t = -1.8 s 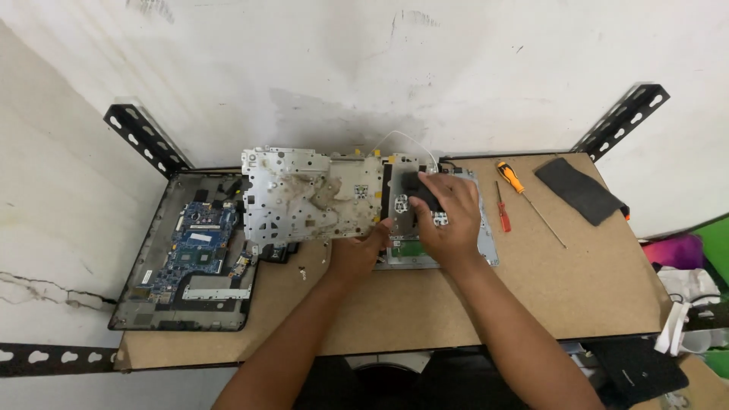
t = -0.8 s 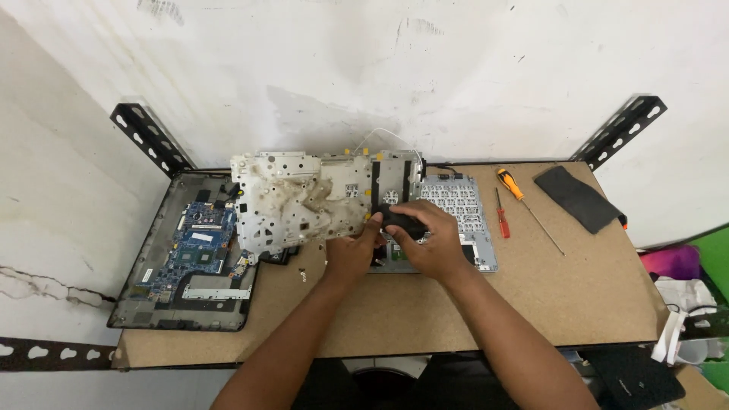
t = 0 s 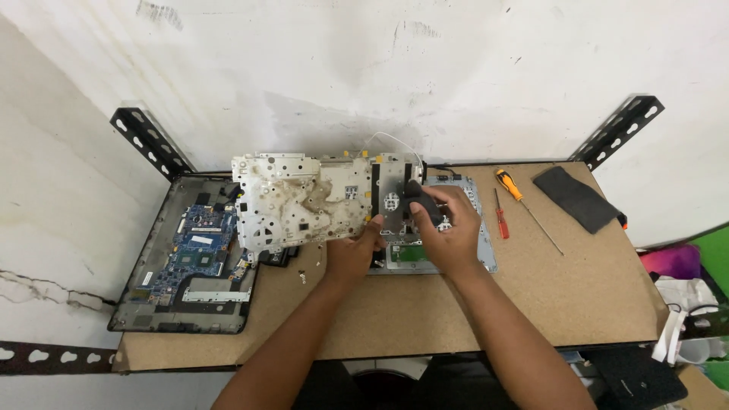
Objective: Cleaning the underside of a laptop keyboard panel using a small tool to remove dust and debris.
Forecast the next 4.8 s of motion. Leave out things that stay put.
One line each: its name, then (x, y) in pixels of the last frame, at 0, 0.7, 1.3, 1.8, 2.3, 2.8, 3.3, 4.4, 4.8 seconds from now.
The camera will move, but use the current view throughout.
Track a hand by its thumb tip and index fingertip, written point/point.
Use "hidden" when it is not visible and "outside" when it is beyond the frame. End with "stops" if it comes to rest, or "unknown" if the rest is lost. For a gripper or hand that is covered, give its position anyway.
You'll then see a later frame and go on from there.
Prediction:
perforated metal keyboard backplate: (328, 199) (335, 199) (342, 201) (341, 198) (335, 198) (330, 203) (336, 208) (387, 157) (392, 165)
small dark gray cleaning pad: (425, 203) (405, 218) (422, 211) (414, 220) (405, 228) (394, 230) (404, 226) (479, 202) (476, 189)
left hand: (380, 220)/(385, 246) (388, 224)/(392, 245) (394, 226)/(396, 249) (387, 226)/(389, 245) (380, 223)/(383, 241) (375, 215)/(377, 240) (382, 220)/(375, 200) (353, 203)/(350, 216) (349, 202)/(352, 203)
right hand: (416, 200)/(423, 188) (393, 216)/(394, 205) (411, 205)/(417, 195) (402, 210)/(402, 202) (390, 222)/(390, 216) (379, 235)/(378, 212) (407, 221)/(391, 213) (457, 199)/(467, 184) (452, 200)/(462, 180)

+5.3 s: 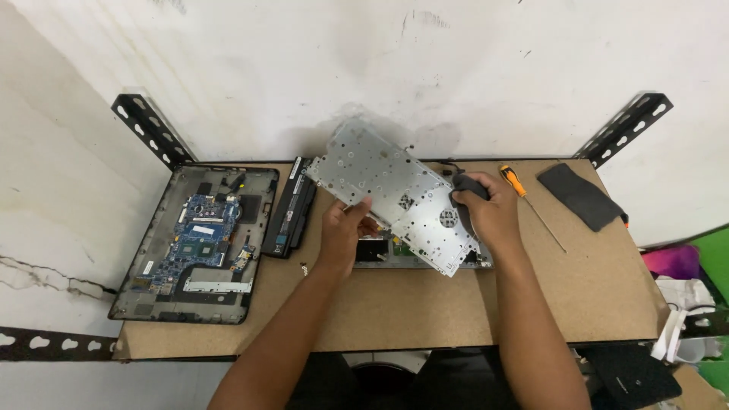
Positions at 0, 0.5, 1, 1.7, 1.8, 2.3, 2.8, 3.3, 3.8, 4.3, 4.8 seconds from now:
perforated metal keyboard backplate: (393, 192) (392, 191) (383, 189) (384, 192) (384, 193) (389, 203) stops
small dark gray cleaning pad: (469, 190) (467, 189) (459, 189) (454, 192) (445, 196) (435, 206) (435, 209) (436, 210) (443, 203) (437, 205) (432, 207)
left hand: (369, 199)/(366, 202) (380, 215)/(372, 202) (382, 217)/(365, 203) (384, 216)/(369, 203) (387, 216)/(371, 201) (384, 223)/(365, 212) (391, 225)/(359, 206) (401, 226)/(374, 193) (388, 226)/(372, 204) (385, 224)/(374, 205) (396, 223)/(363, 191)
right hand: (454, 193)/(456, 179) (454, 192)/(454, 179) (446, 190)/(450, 176) (443, 187)/(442, 181) (429, 193)/(435, 177) (410, 213)/(429, 180) (410, 225)/(422, 203) (412, 225)/(425, 205) (420, 208)/(432, 192) (414, 217)/(425, 196) (410, 217)/(421, 196)

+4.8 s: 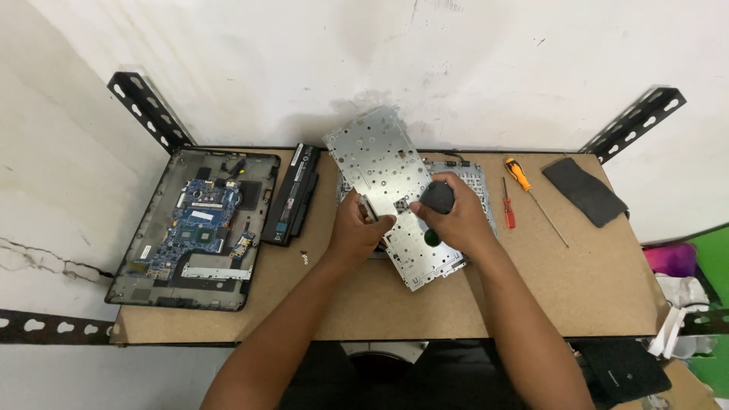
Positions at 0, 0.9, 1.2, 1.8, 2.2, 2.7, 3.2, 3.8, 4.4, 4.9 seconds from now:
left hand: (400, 213)/(366, 180) (394, 210)/(385, 188) (388, 210)/(376, 182) (393, 212)/(388, 186) (393, 216)/(385, 186) (389, 213)/(383, 187) (390, 212)/(381, 187) (390, 208)/(380, 189) (386, 207)/(383, 193) (386, 203)/(384, 193)
right hand: (414, 207)/(426, 186) (416, 196)/(429, 181) (420, 207)/(423, 189) (425, 209)/(431, 195) (428, 213)/(427, 189) (418, 216)/(427, 199) (408, 225)/(416, 205) stops

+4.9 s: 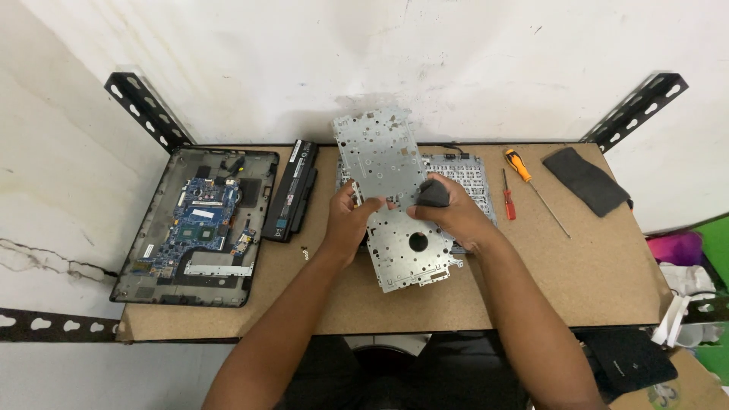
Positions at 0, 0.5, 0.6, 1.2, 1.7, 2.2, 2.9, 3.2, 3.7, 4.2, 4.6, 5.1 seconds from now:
perforated metal keyboard backplate: (392, 195) (393, 197) (394, 197) (397, 195) (404, 192) (400, 190) (401, 197) (404, 196) (404, 194) (396, 202) (391, 198) (372, 181)
small dark gray cleaning pad: (433, 195) (436, 192) (437, 192) (444, 183) (450, 182) (444, 186) (444, 186) (449, 182) (453, 180) (445, 187) (444, 187) (428, 188)
left hand: (385, 196)/(382, 186) (381, 188)/(380, 180) (382, 189)/(381, 183) (391, 195)/(383, 193) (401, 209)/(365, 182) (389, 212)/(377, 184) (377, 188)/(376, 186) (320, 170)/(355, 189) (375, 217)/(373, 177) (397, 202)/(398, 194) (393, 200)/(391, 195) (371, 189)/(370, 181)
right hand: (406, 215)/(416, 200) (410, 208)/(415, 198) (414, 208)/(419, 196) (421, 193)/(427, 184) (427, 189)/(432, 185) (420, 188)/(429, 165) (428, 188)/(429, 169) (433, 185)/(432, 170) (436, 183)/(436, 169) (427, 188)/(427, 170) (424, 185)/(430, 163) (416, 206)/(424, 155)

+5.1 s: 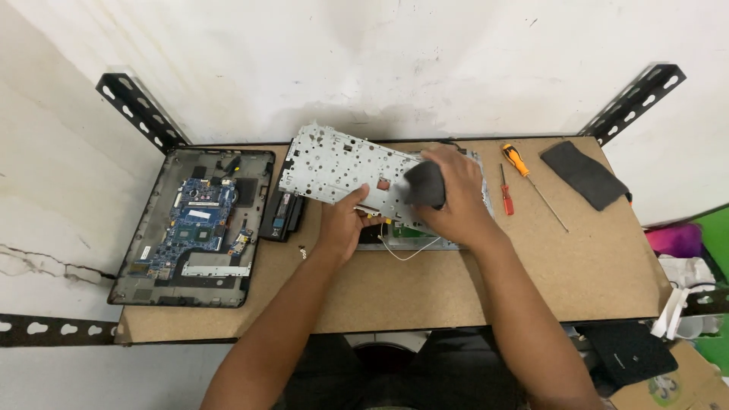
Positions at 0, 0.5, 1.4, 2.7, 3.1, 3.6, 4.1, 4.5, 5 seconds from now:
small dark gray cleaning pad: (425, 184) (403, 182) (437, 177) (419, 195) (418, 190) (425, 188) (403, 203) (423, 190) (419, 187)
left hand: (368, 187)/(367, 178) (368, 188)/(368, 183) (367, 184)/(363, 176) (354, 179)/(348, 171) (354, 183)/(351, 177) (354, 181)/(352, 174) (358, 182)/(359, 179) (358, 179)/(356, 170) (362, 181)/(357, 168)
right hand: (413, 203)/(420, 152) (400, 197)/(401, 157) (448, 166)/(442, 178) (405, 192)/(410, 188) (408, 197)/(412, 189) (422, 190)/(415, 185) (408, 200)/(389, 194) (420, 184)/(406, 178) (416, 183)/(411, 178)

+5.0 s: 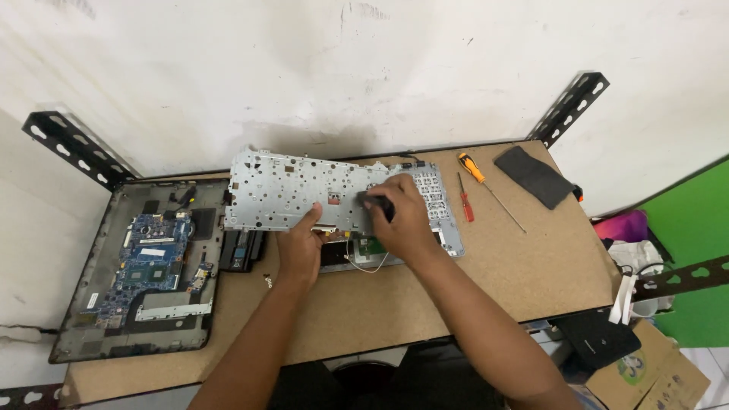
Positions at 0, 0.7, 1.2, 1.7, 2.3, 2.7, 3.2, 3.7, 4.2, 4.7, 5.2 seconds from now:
small dark gray cleaning pad: (377, 204) (364, 224) (379, 216) (384, 202) (348, 218) (351, 220) (348, 225) (349, 218) (348, 219) (349, 220) (380, 198)
left hand: (320, 203)/(315, 189) (322, 205)/(311, 191) (307, 211)/(300, 201) (309, 202)/(306, 193) (324, 200)/(320, 187) (331, 203)/(327, 194) (331, 205)/(313, 191) (334, 205)/(318, 191) (331, 205)/(318, 191) (330, 213)/(324, 199) (328, 208)/(325, 197)
right hand: (374, 200)/(368, 196) (358, 217)/(349, 214) (375, 203)/(364, 207) (379, 197)/(377, 192) (353, 219)/(344, 218) (356, 214)/(343, 211) (330, 229)/(337, 217) (341, 221)/(339, 215) (338, 224)/(336, 221) (340, 221)/(348, 226) (374, 194)/(373, 192)

